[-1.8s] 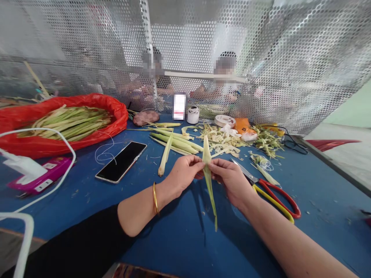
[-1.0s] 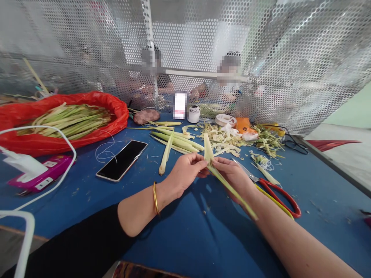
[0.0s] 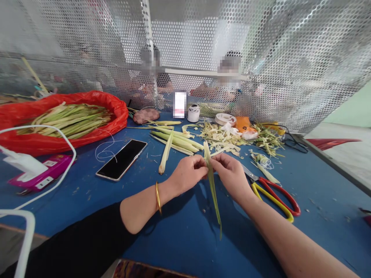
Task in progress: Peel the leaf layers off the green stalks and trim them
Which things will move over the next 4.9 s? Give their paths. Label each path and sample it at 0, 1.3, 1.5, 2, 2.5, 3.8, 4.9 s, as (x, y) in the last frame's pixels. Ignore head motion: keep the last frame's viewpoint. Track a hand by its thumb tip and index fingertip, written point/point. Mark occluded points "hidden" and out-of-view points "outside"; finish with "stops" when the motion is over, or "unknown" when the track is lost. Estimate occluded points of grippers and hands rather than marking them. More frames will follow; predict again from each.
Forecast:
green leaf stalk bundle: (210, 176) (211, 187) (208, 185) (211, 187) (209, 188) (200, 175) (204, 159)
left hand: (208, 171)/(207, 172) (212, 164)/(212, 173) (210, 165)/(209, 173) (213, 160)/(209, 168) (213, 159)/(209, 166) (196, 153)/(196, 158) (203, 161)/(202, 165)
right hand: (208, 160)/(211, 166) (209, 157)/(213, 168) (210, 158)/(214, 169) (209, 161)/(214, 171) (209, 159)/(212, 170) (196, 171)/(202, 176) (203, 163)/(209, 172)

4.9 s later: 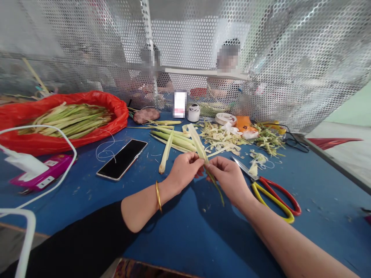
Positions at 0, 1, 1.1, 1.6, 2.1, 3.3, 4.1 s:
green leaf stalk bundle: (204, 158) (197, 155) (197, 155) (195, 153) (194, 153) (202, 148) (200, 170)
left hand: (203, 160)/(203, 165) (197, 155)/(198, 160) (197, 155)/(198, 160) (199, 156)/(200, 163) (197, 155)/(198, 161) (191, 150)/(193, 146) (213, 156)/(215, 170)
right hand: (203, 162)/(209, 171) (202, 163)/(206, 170) (204, 163)/(208, 171) (211, 157)/(212, 164) (219, 154)/(218, 161) (224, 150)/(222, 156) (219, 143)/(211, 141)

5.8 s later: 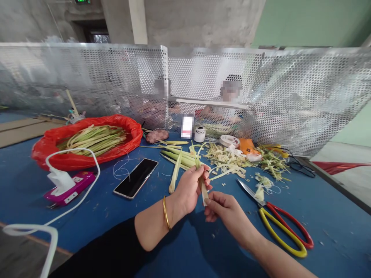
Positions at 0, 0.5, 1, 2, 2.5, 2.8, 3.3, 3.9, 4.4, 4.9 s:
green leaf stalk bundle: (202, 182) (196, 181) (196, 182) (196, 191) (205, 196) (208, 194) (196, 178) (200, 181) (199, 183) (198, 178)
long pale leaf strip: (219, 176) (219, 176) (219, 176) (221, 180) (219, 191) (219, 198) (210, 193) (209, 197) (203, 191) hidden
left hand: (205, 167)/(208, 169) (193, 157)/(195, 159) (187, 153)/(197, 155) (197, 165)/(200, 167) (215, 167)/(220, 174) (215, 169)/(219, 178) (192, 157)/(198, 158) (196, 161)/(202, 163) (196, 159)/(199, 162) (196, 159)/(199, 162)
right hand: (202, 197)/(208, 210) (200, 202)/(206, 214) (199, 203)/(203, 212) (227, 181)/(224, 185) (215, 181)/(219, 187) (213, 183)/(218, 185) (208, 192)/(210, 197) (205, 192)/(210, 194) (207, 189)/(199, 200) (198, 202)/(198, 211)

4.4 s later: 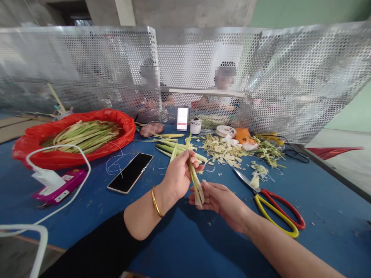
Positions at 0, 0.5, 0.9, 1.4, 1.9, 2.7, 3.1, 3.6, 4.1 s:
green leaf stalk bundle: (194, 175) (192, 170) (191, 172) (189, 180) (191, 185) (190, 183) (191, 184) (190, 182) (188, 183)
left hand: (190, 151)/(193, 154) (189, 150)/(193, 154) (192, 149)/(193, 153) (186, 148)/(188, 152) (190, 159)/(190, 160) (189, 156)/(188, 158) (189, 154)/(189, 156) stops
right hand: (201, 180)/(194, 192) (192, 194)/(193, 202) (192, 193)/(193, 204) (201, 180)/(198, 186) (233, 154)/(231, 157) (201, 197)/(199, 201) (196, 193)/(197, 202) (196, 194)/(196, 204) (193, 201)/(192, 210)

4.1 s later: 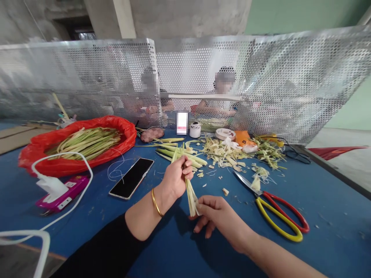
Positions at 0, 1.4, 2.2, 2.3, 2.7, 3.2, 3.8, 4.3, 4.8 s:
green leaf stalk bundle: (189, 187) (199, 213) (202, 210) (202, 210) (203, 215) (217, 195) (226, 184) (227, 182) (224, 192)
left hand: (187, 157)/(187, 159) (213, 177)/(215, 184) (217, 177)/(216, 190) (218, 177)/(217, 191) (222, 181)/(223, 195) (231, 189)/(230, 199) (217, 179)/(227, 198) (224, 189)/(226, 199) (229, 195)/(232, 202)
right hand: (194, 205)/(193, 215) (217, 176)/(216, 180) (228, 166)/(224, 167) (218, 174)/(214, 178) (220, 175)/(217, 183) (235, 163)/(231, 166) (248, 156)/(244, 158) (248, 155)/(245, 157) (242, 158)/(238, 162)

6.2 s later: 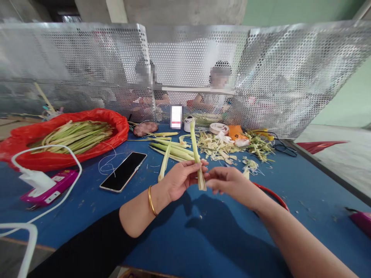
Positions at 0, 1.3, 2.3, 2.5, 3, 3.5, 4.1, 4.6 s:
green leaf stalk bundle: (197, 157) (216, 181) (216, 174) (212, 173) (97, 252) (94, 227) (164, 175) (192, 184)
thin white string: (108, 157) (108, 157) (108, 157) (108, 157) (108, 157) (105, 164) (212, 164) (218, 171)
left hand: (204, 164)/(207, 163) (219, 193)/(219, 195) (235, 164)/(230, 173) (226, 163)/(225, 176) (101, 207)/(102, 206) (96, 214)/(108, 221) (180, 142)/(185, 150) (214, 162)/(214, 167)
right hand: (204, 182)/(205, 183) (223, 156)/(225, 163) (230, 157)/(231, 164) (228, 160)/(223, 158) (153, 177)/(149, 180) (98, 149)/(101, 146) (212, 156)/(216, 155) (221, 167)/(221, 171)

